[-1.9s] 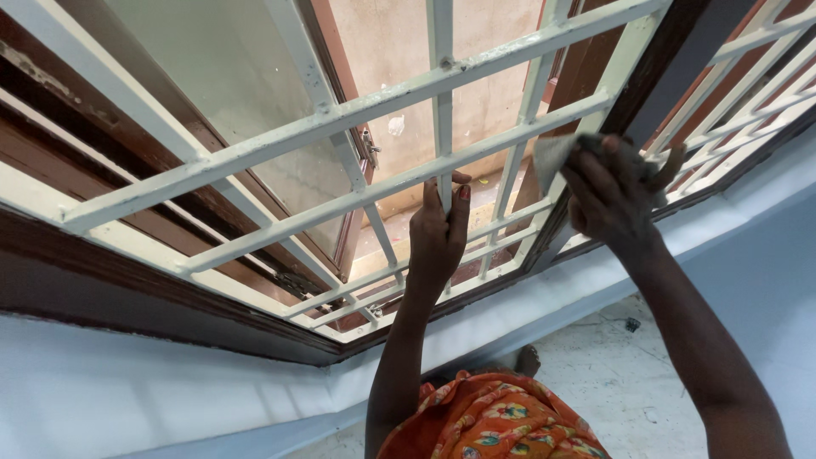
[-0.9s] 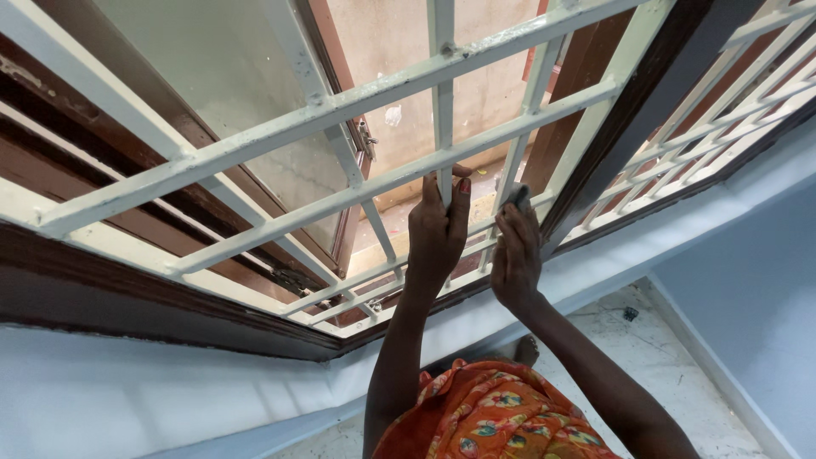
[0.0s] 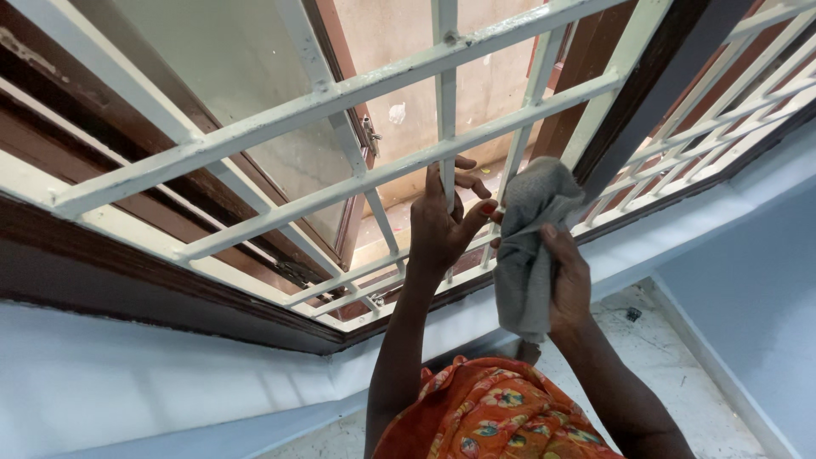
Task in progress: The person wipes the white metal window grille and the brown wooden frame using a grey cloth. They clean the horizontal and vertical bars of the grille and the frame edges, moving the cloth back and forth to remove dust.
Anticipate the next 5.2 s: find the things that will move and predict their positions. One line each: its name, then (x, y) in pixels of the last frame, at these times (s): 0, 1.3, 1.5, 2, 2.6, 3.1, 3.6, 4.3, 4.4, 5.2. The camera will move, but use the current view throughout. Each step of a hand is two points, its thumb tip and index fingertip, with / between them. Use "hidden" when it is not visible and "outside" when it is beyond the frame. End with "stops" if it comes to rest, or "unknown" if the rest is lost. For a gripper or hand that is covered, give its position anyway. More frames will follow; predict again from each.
grey cloth: (533, 236) (514, 204) (515, 214) (547, 238) (522, 210) (534, 207) (522, 169) (519, 167) (509, 179) (530, 213)
left hand: (494, 201)/(465, 162) (500, 206)/(471, 169) (486, 192)/(470, 170) (474, 185)/(471, 173) (471, 184)/(470, 173) (457, 181)/(471, 169) stops
right hand: (552, 227)/(525, 204) (538, 172)/(556, 128) (506, 200)/(545, 140) (598, 210)/(617, 182) (544, 217)/(560, 190) (499, 205)/(516, 177) (514, 163)/(515, 147) (510, 142)/(513, 125) (501, 159)/(504, 142) (487, 215)/(497, 186)

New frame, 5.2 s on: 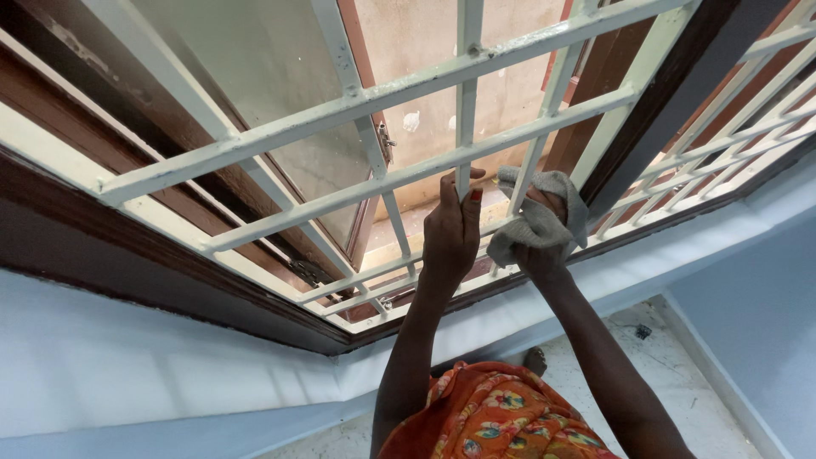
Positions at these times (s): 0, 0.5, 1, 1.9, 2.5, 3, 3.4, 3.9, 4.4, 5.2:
grey cloth: (541, 219) (546, 217) (539, 222) (476, 250) (525, 250) (491, 270) (471, 271) (498, 263) (395, 303) (446, 284)
left hand: (474, 190)/(473, 172) (481, 203)/(460, 177) (469, 235)/(454, 206) (363, 255)/(362, 231) (369, 256)/(372, 236) (368, 258)/(374, 236) (367, 257)/(371, 237) (372, 257)/(373, 236) (366, 262)/(375, 237) (375, 261)/(363, 237)
right hand: (498, 220)/(509, 192) (508, 235)/(532, 209) (512, 241)/(522, 219) (444, 278)/(452, 251) (494, 276)/(509, 248) (460, 297)/(470, 268) (459, 297)/(458, 279) (484, 287)/(486, 266) (375, 339)/(369, 328) (448, 299)/(440, 280)

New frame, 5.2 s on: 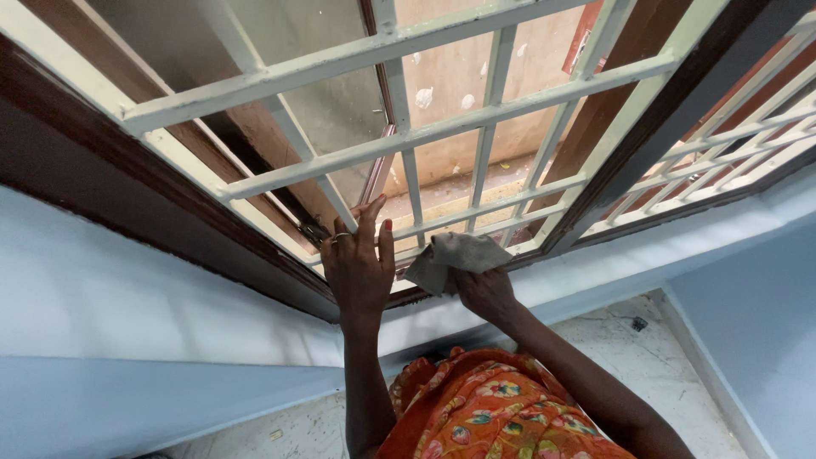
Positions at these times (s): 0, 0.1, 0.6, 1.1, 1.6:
grey cloth: (455, 258) (471, 254) (557, 226) (548, 226) (550, 228)
right hand: (456, 273)/(450, 253) (470, 268)/(467, 246) (541, 248)/(554, 219) (536, 238)/(539, 207) (528, 235)/(539, 210)

